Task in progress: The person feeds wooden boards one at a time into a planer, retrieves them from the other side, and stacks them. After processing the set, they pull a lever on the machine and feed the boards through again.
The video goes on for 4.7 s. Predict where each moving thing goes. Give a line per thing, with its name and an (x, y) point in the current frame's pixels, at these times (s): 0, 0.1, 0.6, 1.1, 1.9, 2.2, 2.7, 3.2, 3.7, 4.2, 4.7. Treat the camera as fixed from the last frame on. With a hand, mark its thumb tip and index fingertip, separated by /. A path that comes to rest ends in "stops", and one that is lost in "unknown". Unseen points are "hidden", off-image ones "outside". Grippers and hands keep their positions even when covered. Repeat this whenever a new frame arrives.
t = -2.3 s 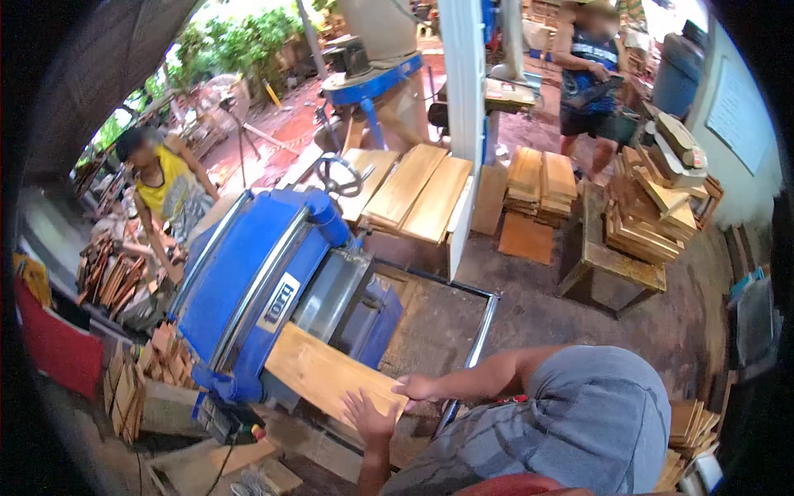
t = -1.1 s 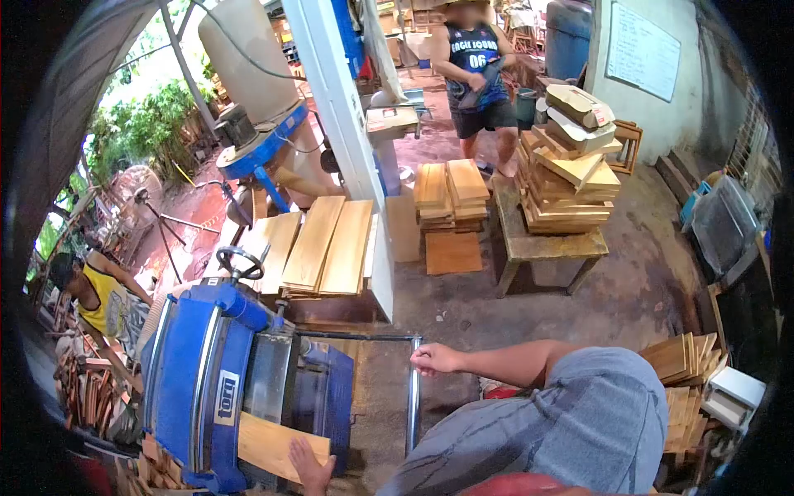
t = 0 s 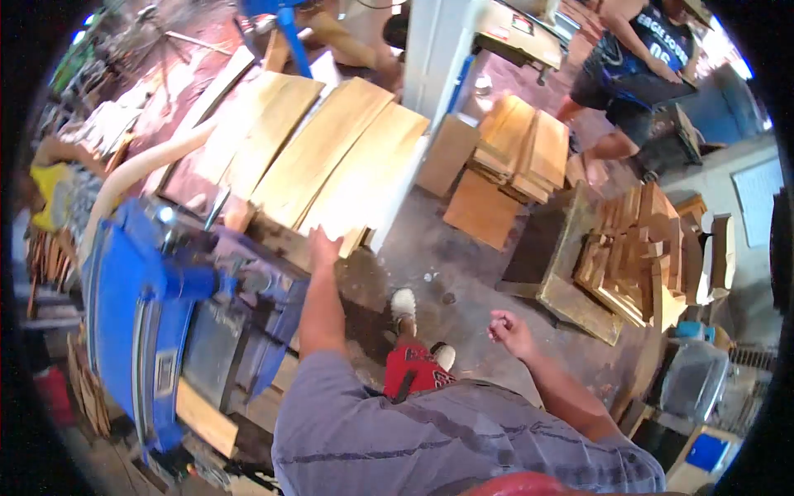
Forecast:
light wooden board: (366, 177) (368, 175) (371, 172) (374, 179) (429, 245) (493, 334) (446, 415) (269, 488) (244, 482) (227, 470) (227, 481)
left hand: (341, 239)/(319, 224) (340, 230)/(316, 216) (344, 236)/(317, 222) (347, 242)/(329, 249) (416, 300)/(418, 293) (461, 396)/(460, 380) (373, 477)/(381, 451) (269, 482)/(269, 474) (314, 490)/(283, 480) (291, 476)/(260, 465) (278, 469)/(251, 457)
right hand: (498, 319)/(496, 312) (493, 313)/(492, 307) (480, 301)/(478, 294) (486, 303)/(485, 295) (514, 339)/(511, 330) (502, 380)/(489, 371) (472, 459)/(464, 437) (334, 492)/(333, 479) (299, 470)/(300, 462) (269, 448)/(273, 436) (357, 463)/(357, 450)

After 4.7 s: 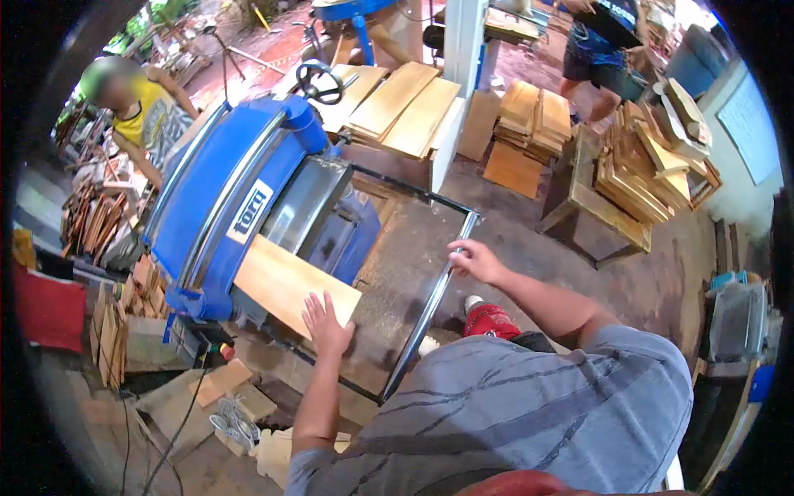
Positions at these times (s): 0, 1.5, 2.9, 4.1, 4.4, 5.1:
light wooden board: (293, 288) hidden (282, 273) hidden hidden hidden
light wooden board: (423, 117) (427, 106) (411, 251) (312, 318) (314, 307) (308, 300)
left hand: (349, 321)/(323, 292) (405, 163)/(398, 163) (420, 289)/(408, 289) (421, 366)/(389, 334) (409, 362)/(390, 325) (383, 352)/(356, 317)
right hand: (452, 257)/(450, 249) (419, 142)/(424, 153) (503, 300)/(490, 296) (406, 322)/(408, 331) (398, 317)/(395, 322) (370, 305)/(374, 315)

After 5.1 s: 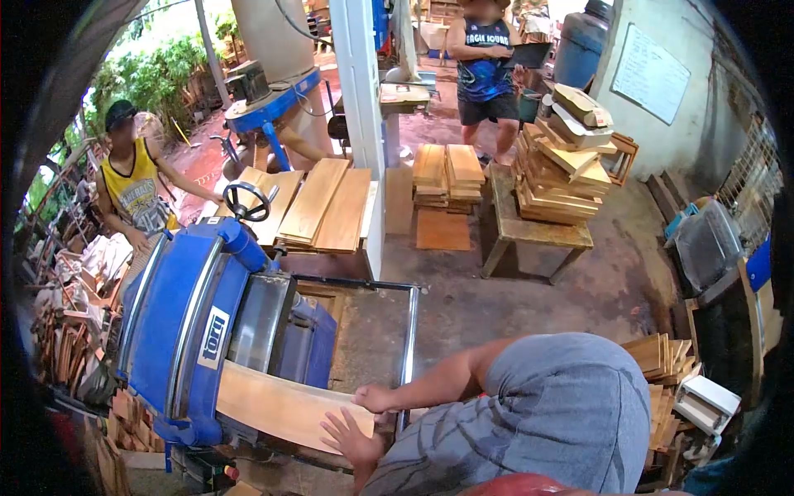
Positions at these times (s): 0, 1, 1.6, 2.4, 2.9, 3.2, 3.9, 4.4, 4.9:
light wooden board: (292, 408) (276, 404) (266, 401) hidden hidden hidden (233, 384) stops
light wooden board: (314, 198) (314, 198) (314, 198) (314, 198) (314, 201) (314, 199) (356, 189) (404, 174) (404, 253)
left hand: (377, 434)/(341, 412) (343, 429)/(309, 401) (324, 418)/(287, 392) (328, 262)/(322, 262) (326, 263)/(321, 264) (327, 264)/(319, 264) (323, 259)/(320, 263) (395, 228)/(390, 223) (416, 279)/(405, 268)
right hand: (350, 397)/(357, 405) (399, 366)/(403, 358) (394, 298)/(394, 299) (360, 244)/(363, 249) (320, 226)/(331, 230) (312, 219)/(324, 221) (376, 197)/(369, 200) (458, 227)/(443, 208) (506, 317)/(484, 302)

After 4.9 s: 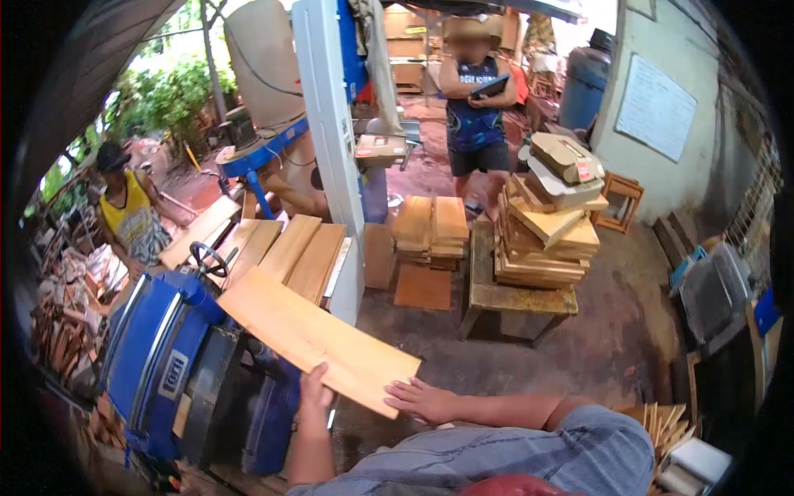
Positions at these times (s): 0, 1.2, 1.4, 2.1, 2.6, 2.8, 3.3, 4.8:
light wooden board: (319, 337) (231, 460) (220, 452) (206, 441) (207, 439) (203, 434) (198, 433) (196, 349)
left hand: (326, 364)/(323, 350) (258, 479)/(244, 472) (292, 494)/(257, 474) (268, 476)/(235, 454) (261, 451)/(232, 429) (252, 443)/(226, 422) (231, 433)/(210, 429) (280, 321)/(276, 327)
right hand: (417, 413)/(387, 398) (288, 482)/(271, 479) (277, 477)/(260, 474) (263, 463)/(244, 453) (327, 439)/(324, 433) (332, 435)/(333, 433) (329, 437)/(326, 434) (288, 289)/(292, 292)

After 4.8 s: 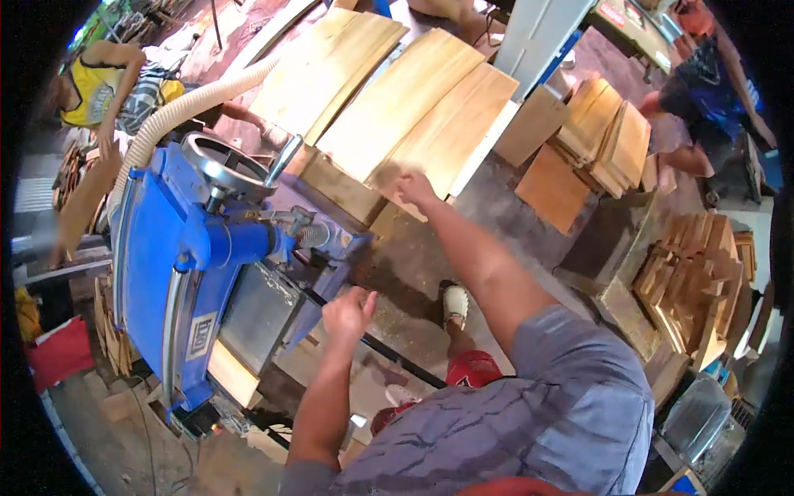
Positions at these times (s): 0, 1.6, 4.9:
light wooden board: (449, 136) (534, 374) hidden
left hand: (374, 295)/(363, 299) (432, 336)/(432, 323) unknown
right hand: (393, 181)/(398, 179) (539, 443)/(540, 420) unknown

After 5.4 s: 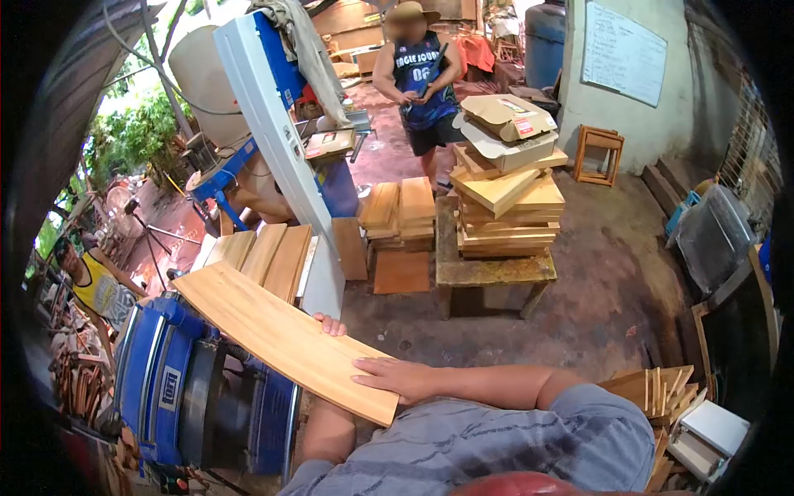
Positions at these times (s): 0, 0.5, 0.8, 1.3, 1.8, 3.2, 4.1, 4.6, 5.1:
light wooden board: (285, 343) (319, 367) (253, 419) (149, 469) (158, 446) (174, 427) (185, 288) hidden hidden
left hand: (307, 329)/(319, 318) (274, 386)/(282, 371) (265, 417)/(266, 408) (231, 445)/(233, 441) (243, 465)/(242, 461) (232, 439)/(218, 431) (277, 306)/(268, 297) (255, 295)/(251, 301) (253, 304)/(256, 313)
right hand: (388, 401)/(355, 377) (388, 405)/(361, 417) (347, 433)/(323, 440) (281, 463)/(264, 462) (264, 473)/(258, 464) (282, 256)/(290, 251) (270, 237)/(242, 231) (386, 279)/(384, 267) (321, 236)/(318, 225)

